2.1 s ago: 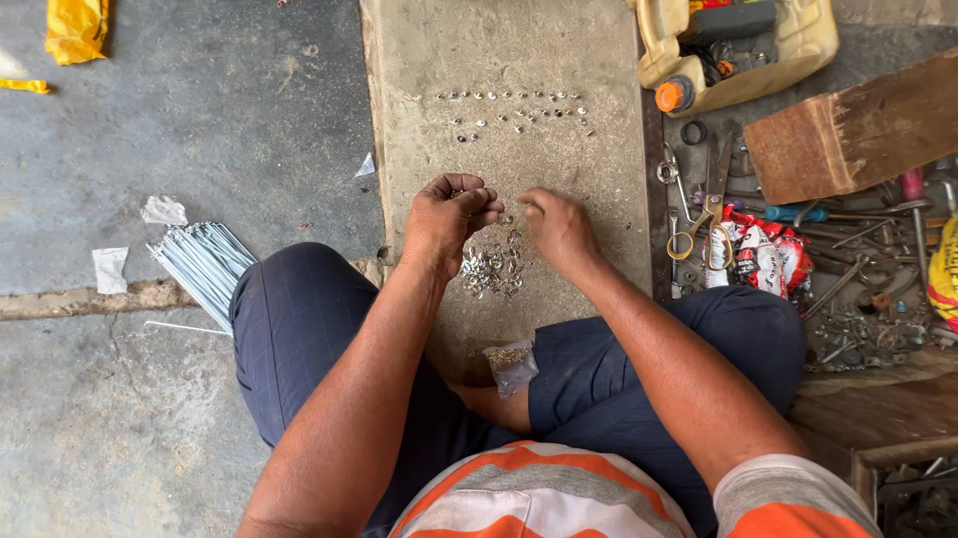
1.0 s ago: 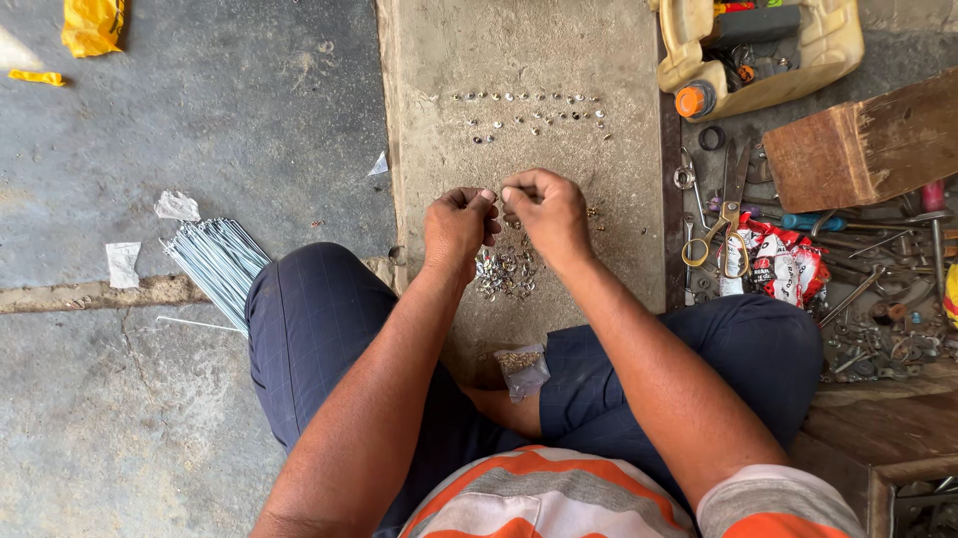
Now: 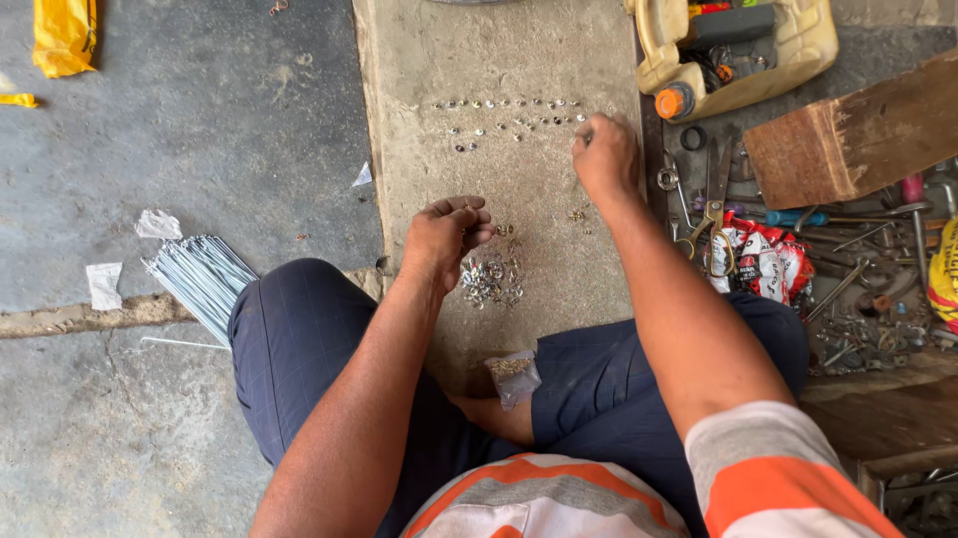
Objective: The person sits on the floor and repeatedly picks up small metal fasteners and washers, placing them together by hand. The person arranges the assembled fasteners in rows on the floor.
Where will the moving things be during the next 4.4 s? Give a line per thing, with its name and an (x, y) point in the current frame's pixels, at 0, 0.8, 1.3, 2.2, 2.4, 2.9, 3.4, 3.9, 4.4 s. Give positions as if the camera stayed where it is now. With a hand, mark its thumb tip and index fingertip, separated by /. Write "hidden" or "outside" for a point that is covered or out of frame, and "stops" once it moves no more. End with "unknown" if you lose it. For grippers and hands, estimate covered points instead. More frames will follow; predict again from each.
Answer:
handful of small metal fasteners: (463, 218) (459, 204) (477, 217) (466, 221) (464, 214) (441, 202) (441, 206) stops
small metal fastener with washer: hidden hidden (504, 212) (550, 169) (583, 144) (573, 150) stops
small metal fastener with washer: hidden hidden hidden hidden hidden hidden (488, 217) (480, 213) (552, 134)
left hand: (470, 211)/(479, 204) (474, 204)/(475, 196) (489, 207)/(496, 210) (466, 207)/(479, 201) (468, 202)/(477, 199) (453, 198)/(454, 192) (483, 211)/(481, 222) (472, 208)/(483, 224) (464, 206)/(465, 209)
right hand: (576, 141)/(582, 135) (515, 234)/(517, 229) (511, 212)/(514, 204) (551, 174)/(553, 168) (584, 146)/(590, 142) (505, 235)/(501, 225) (501, 212)/(499, 205) (491, 225)/(490, 215) (559, 141)/(558, 135)

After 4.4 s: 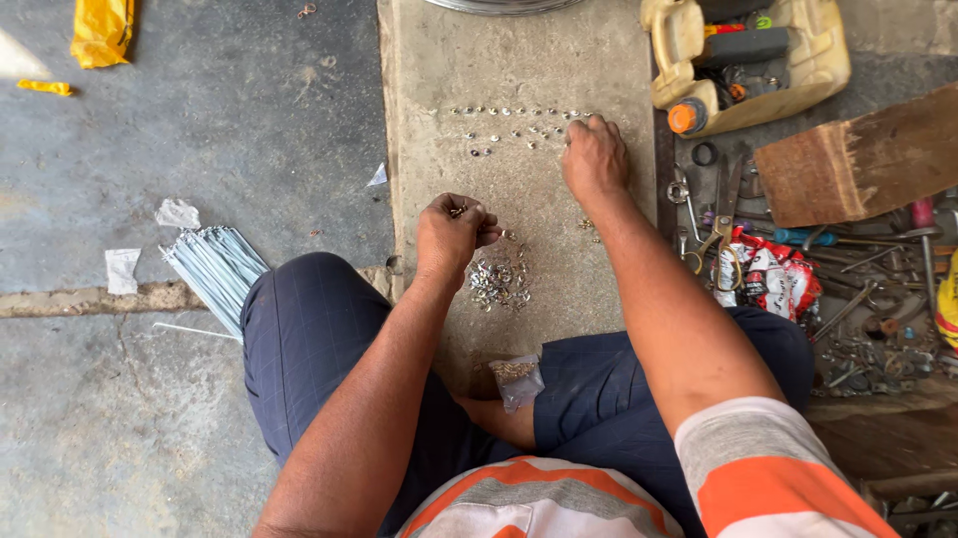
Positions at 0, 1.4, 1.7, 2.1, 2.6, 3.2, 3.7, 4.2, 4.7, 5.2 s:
small metal fastener with washer: hidden (509, 213) (504, 210) (504, 215) (580, 160) stops
small metal fastener with washer: hidden hidden hidden hidden hidden hidden (494, 212) (547, 179) (560, 162) (573, 143)
left hand: (479, 206)/(480, 209) (495, 207)/(498, 217) (493, 206)/(496, 217) (496, 209)/(502, 223) (469, 204)/(477, 199) (487, 202)/(482, 208) (488, 206)/(492, 215) (482, 206)/(486, 212) (464, 208)/(470, 198) (483, 206)/(484, 202)
right hand: (575, 147)/(574, 140) (514, 213)/(514, 208) (506, 216)/(507, 208) (511, 225)/(515, 218) (576, 168)/(583, 156) (512, 241)/(515, 234) (503, 216)/(499, 206) (551, 185)/(550, 180) (544, 178)/(540, 172) (512, 231)/(515, 226)

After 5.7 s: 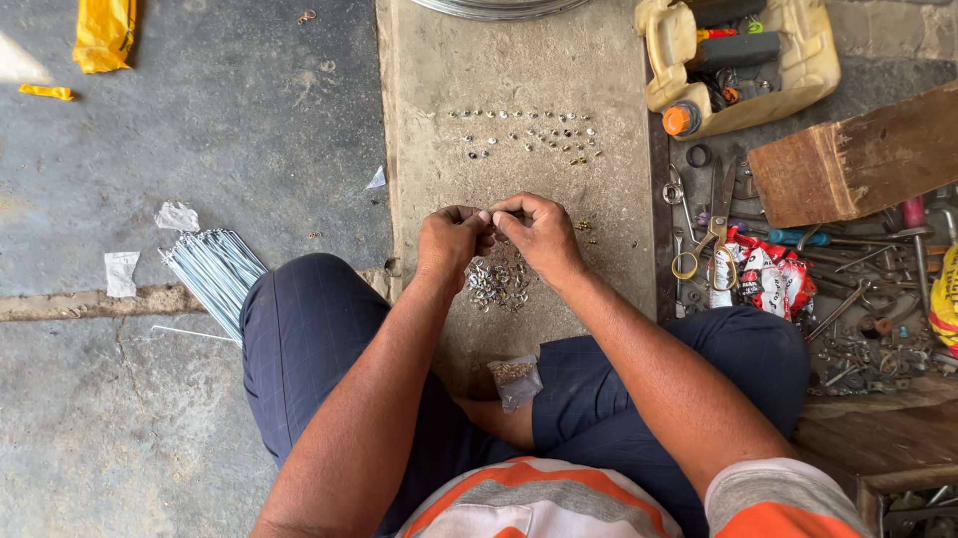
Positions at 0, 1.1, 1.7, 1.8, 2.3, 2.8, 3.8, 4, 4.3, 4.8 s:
small metal fastener with washer: (491, 217) (555, 164) stops
small metal fastener with washer: hidden hidden hidden hidden (491, 217) (499, 215) (540, 154) stops
right hand: (498, 220)/(493, 212) (511, 242)/(515, 234) (511, 218)/(510, 210) (513, 215)/(510, 207) (497, 220)/(497, 213) (505, 217)/(508, 212) (526, 256)/(524, 252) (527, 256)/(528, 249) (531, 232)/(526, 217) (533, 222)/(529, 219)

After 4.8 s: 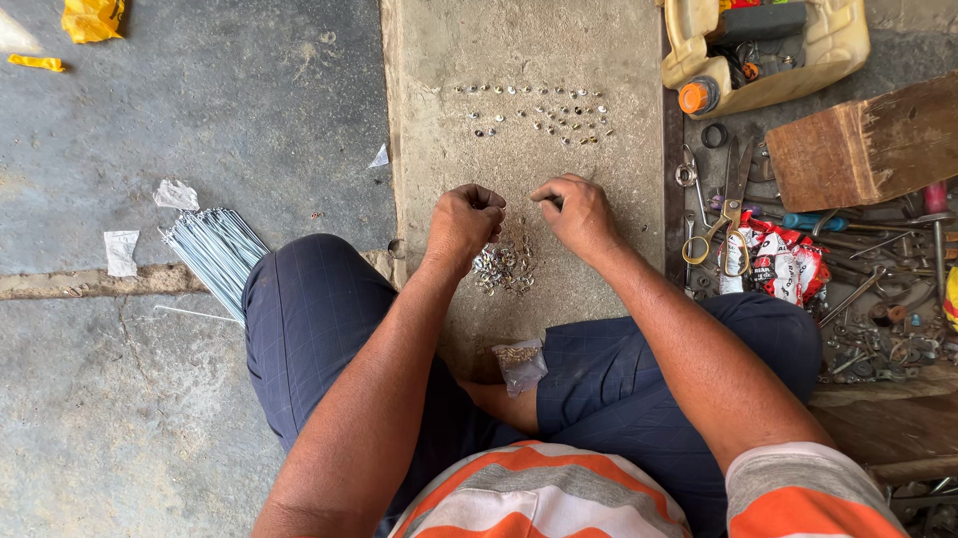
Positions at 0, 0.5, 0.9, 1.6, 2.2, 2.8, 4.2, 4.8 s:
small metal fastener with washer: hidden hidden hidden (502, 211) (527, 128) (545, 128) stops
right hand: (543, 202)/(539, 200) (527, 230)/(522, 220) (527, 227)/(533, 223) (509, 217)/(507, 207) (532, 141)/(535, 130) (531, 225)/(534, 219) (540, 166)/(543, 151) (526, 232)/(524, 228)

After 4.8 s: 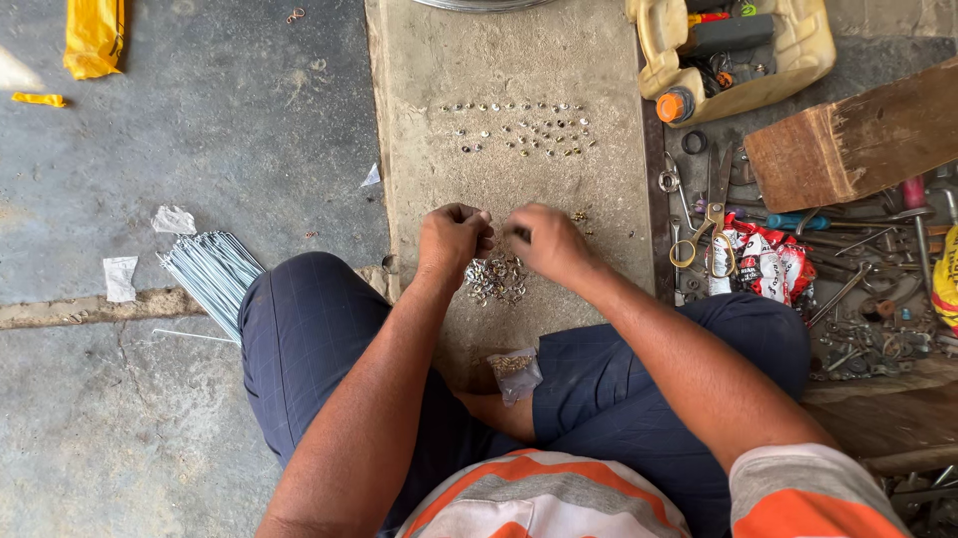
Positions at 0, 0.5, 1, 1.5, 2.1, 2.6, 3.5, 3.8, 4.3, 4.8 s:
small metal fastener with washer: hidden (490, 214) (491, 219) (539, 155) (537, 158) (537, 158) hidden hidden hidden hidden
small metal fastener with washer: hidden hidden hidden hidden hidden hidden (493, 224) (549, 122) hidden hidden
left hand: (484, 214)/(483, 224) (483, 209)/(485, 223) (481, 211)/(492, 224) (472, 209)/(474, 206) (483, 210)/(491, 214) (490, 219)/(493, 220) (489, 228)/(494, 224) (474, 219)/(486, 214) (466, 206)/(470, 204) (475, 209)/(473, 205)
right hand: (511, 238)/(509, 234) (497, 216)/(496, 213) (499, 230)/(504, 223) (539, 167)/(545, 154) (520, 265)/(520, 255) (515, 220)/(513, 214) (510, 232)/(509, 225) (547, 120)/(547, 117) (529, 170)/(526, 164) (526, 261)/(518, 255)

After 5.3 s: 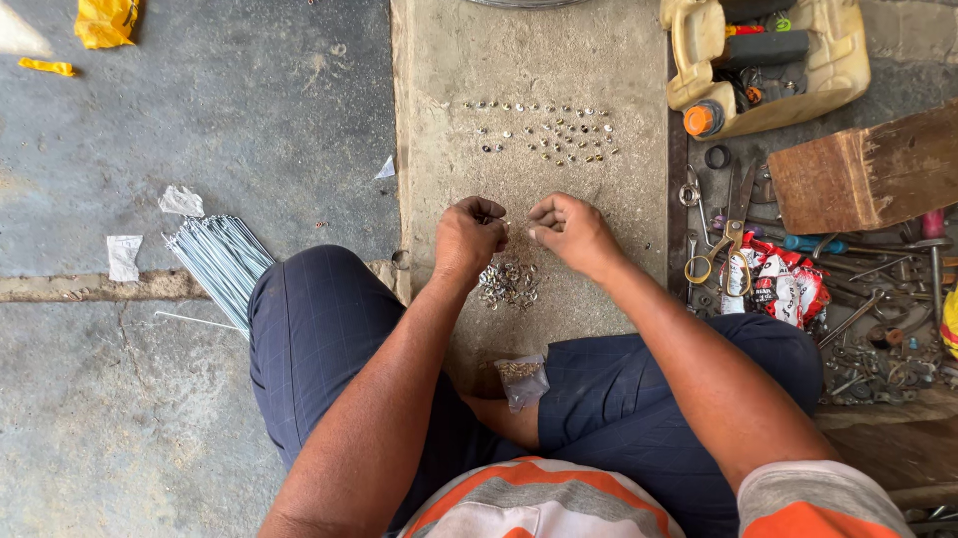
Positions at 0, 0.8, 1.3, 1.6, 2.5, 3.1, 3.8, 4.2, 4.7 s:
small metal fastener with washer: hidden hidden hidden hidden (507, 221) (503, 224) (516, 113) hidden hidden
left hand: (501, 223)/(502, 218) (487, 221)/(499, 215) (488, 208)/(497, 209) (497, 207)/(493, 206) (504, 222)/(500, 221) (500, 224)/(501, 219) (466, 202)/(467, 200) (486, 205)/(491, 201) (496, 230)/(500, 224)
right hand: (533, 235)/(536, 226) (546, 183)/(546, 177) (537, 131)/(539, 121) (527, 225)/(524, 215) (514, 223)/(514, 216) (511, 231)/(508, 220) (521, 126)/(525, 119) (515, 258)/(518, 247) (518, 234)/(518, 227)

